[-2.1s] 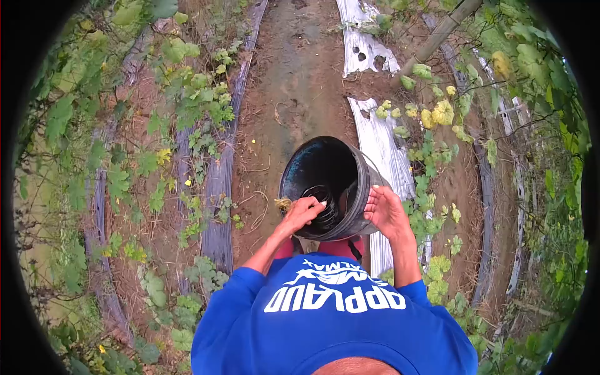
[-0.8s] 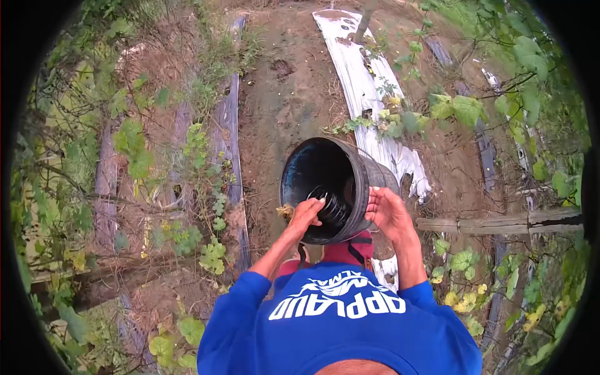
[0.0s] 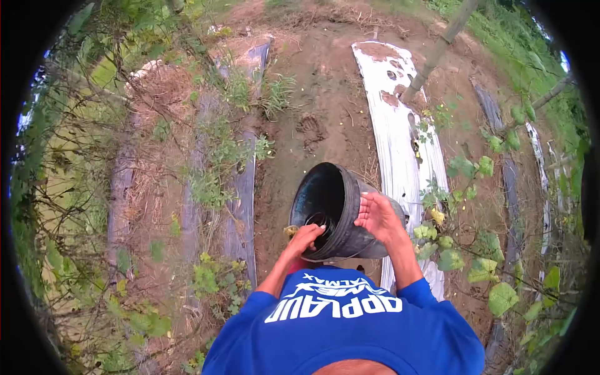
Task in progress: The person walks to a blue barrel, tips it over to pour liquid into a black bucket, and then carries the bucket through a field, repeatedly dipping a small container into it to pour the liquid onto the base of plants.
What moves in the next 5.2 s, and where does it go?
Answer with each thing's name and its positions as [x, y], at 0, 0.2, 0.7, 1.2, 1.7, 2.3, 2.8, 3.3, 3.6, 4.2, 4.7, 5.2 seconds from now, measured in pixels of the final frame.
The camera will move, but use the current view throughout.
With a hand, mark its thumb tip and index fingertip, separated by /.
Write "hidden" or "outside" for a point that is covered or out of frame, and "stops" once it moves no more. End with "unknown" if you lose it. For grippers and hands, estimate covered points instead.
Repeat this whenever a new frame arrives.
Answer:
black plastic bucket: [341, 213] [338, 153] [331, 60] [315, 25] outside outside outside outside outside outside outside outside
small dark ribbed can: [319, 228] [325, 173] [311, 80] [296, 35] [293, 3] outside outside outside outside outside outside outside
left hand: [323, 227]/[318, 239] [327, 166]/[321, 179] [313, 69]/[308, 78] [295, 24]/[294, 30] outside outside outside outside outside outside outside outside
right hand: [369, 193]/[360, 201] [368, 131]/[361, 138] [341, 43]/[339, 49] [324, 6]/[322, 12] outside outside outside outside outside outside outside outside

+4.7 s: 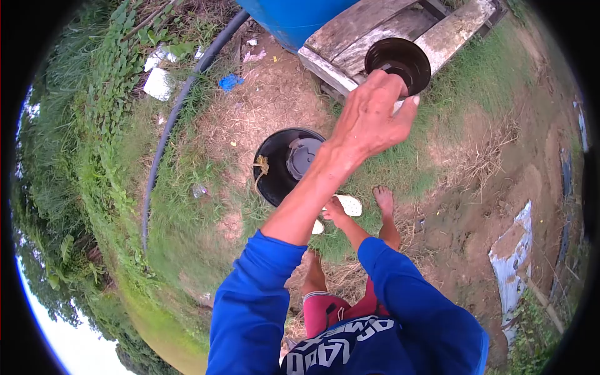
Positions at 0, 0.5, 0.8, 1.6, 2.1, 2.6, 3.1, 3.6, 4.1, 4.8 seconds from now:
black plastic bucket: [291, 164] [285, 171] [263, 173] [187, 160] [191, 153] stops
left hand: [410, 103]/[397, 96] [370, 119]/[361, 87] [247, 227]/[247, 220] [218, 274]/[225, 272] [185, 229]/[193, 228] [175, 163]/[187, 164] [175, 161]/[195, 161] [174, 153]/[186, 150] [139, 169]/[149, 159] [170, 149]/[179, 148]
right hand: [319, 196]/[326, 200] [341, 164]/[329, 166] [295, 185]/[302, 177] [201, 181]/[214, 183] [188, 114]/[199, 111] unknown

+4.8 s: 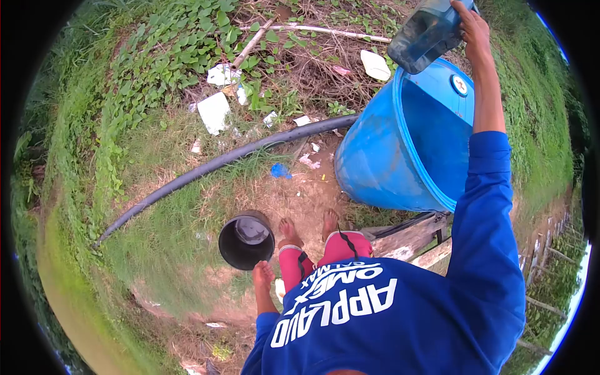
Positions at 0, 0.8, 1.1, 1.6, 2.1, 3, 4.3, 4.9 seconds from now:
large blue plastic barrel: [408, 145] [408, 145] [408, 145] [421, 145] [413, 150] [300, 156] [278, 163] [278, 176]
dark blue-grey cut plastic jug: [427, 36] [311, 91] [313, 105] [313, 105] [313, 105] hidden hidden hidden
left hand: [261, 261]/[265, 261] [241, 224]/[247, 226] [251, 192]/[255, 195] [429, 159]/[426, 150] [409, 181]/[396, 183] [245, 199]/[264, 202] [202, 140]/[197, 143] [190, 246]/[214, 250]
right hand: [453, 7]/[457, 17] [303, 60]/[308, 67] [391, 70]/[391, 64] [497, 178]/[496, 185] [484, 193]/[488, 188] [266, 222]/[291, 184] [414, 148]/[405, 154] [430, 142]/[419, 154]

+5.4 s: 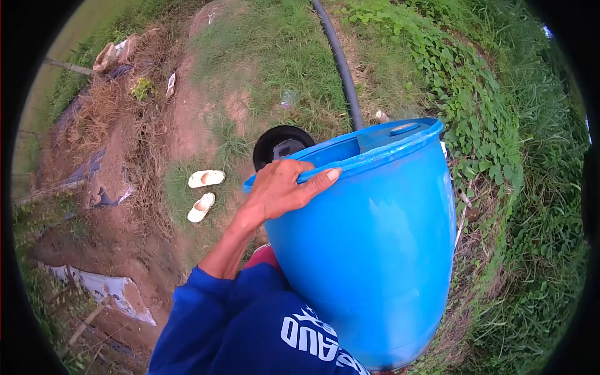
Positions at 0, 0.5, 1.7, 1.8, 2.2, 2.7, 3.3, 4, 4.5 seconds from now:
large blue plastic barrel: [361, 239] [352, 224] [343, 200] [344, 200] [351, 200] [381, 212] [397, 233] [376, 287] [370, 289]
left hand: [335, 176]/[316, 184] [270, 145]/[274, 166] [228, 111]/[246, 126] [225, 111]/[243, 122] [224, 107]/[242, 112] [221, 110]/[236, 110] [217, 109]/[233, 109] [275, 122]/[285, 117] [292, 190]/[288, 177]
right hand: [407, 358]/[390, 353] [433, 350]/[418, 346] [462, 365]/[452, 358] [464, 366]/[452, 360] [467, 370]/[448, 368] [464, 374]/outside outside [388, 362]/[382, 354] [352, 337]/[345, 331]

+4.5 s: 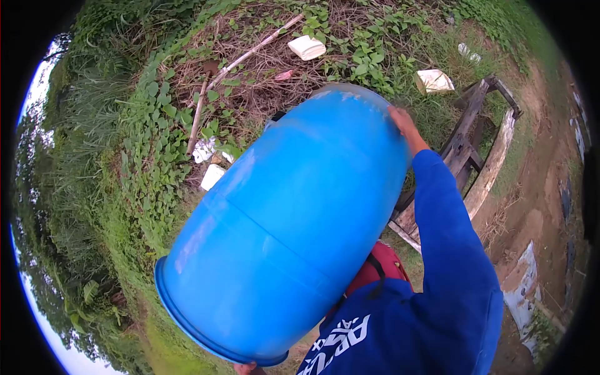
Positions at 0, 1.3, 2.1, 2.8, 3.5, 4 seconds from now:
large blue plastic barrel: [286, 225] [303, 141] [358, 105] [357, 109] [360, 111] [365, 106]
left hand: [246, 358]/[244, 360] [334, 237]/[320, 227] [296, 138]/[282, 148] [301, 127]/[300, 137] [305, 135]/[300, 141] [293, 237]/[295, 235]
right hand: [388, 107]/[394, 111] [398, 78]/[384, 85] [451, 98]/[442, 96] [462, 85]/[454, 85] [458, 95]/[445, 94] [465, 96]/[451, 91]

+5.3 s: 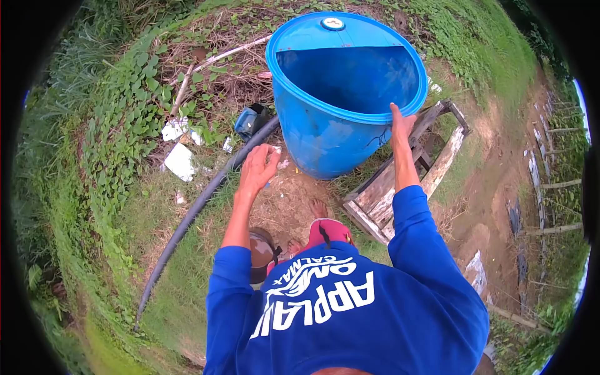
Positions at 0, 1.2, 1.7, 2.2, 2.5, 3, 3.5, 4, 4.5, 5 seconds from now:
small dark ribbed can: [404, 223] [404, 223] [404, 223] [404, 223] [404, 223] [404, 223] [377, 233] [267, 287] [240, 322] [246, 324]
large blue plastic barrel: [342, 91] [330, 93] [350, 100] [343, 116] stops
left hand: [278, 155]/[272, 155] [347, 100]/[335, 107] [326, 159]/[317, 147] [264, 299]/[272, 300] [253, 297]/[260, 298] [250, 277]/[255, 278] [326, 278]/[322, 270] [275, 299]/[270, 295] [241, 324]/[245, 330] [247, 327]/[251, 333]
right hand: [393, 103]/[403, 106] [408, 105]/[406, 107] [409, 102]/[400, 100] [409, 114]/[406, 130] [410, 188]/[419, 177] [416, 232]/[418, 236] [383, 242]/[384, 244] [275, 287]/[286, 288] [285, 257]/[283, 267] [276, 255]/[270, 256]

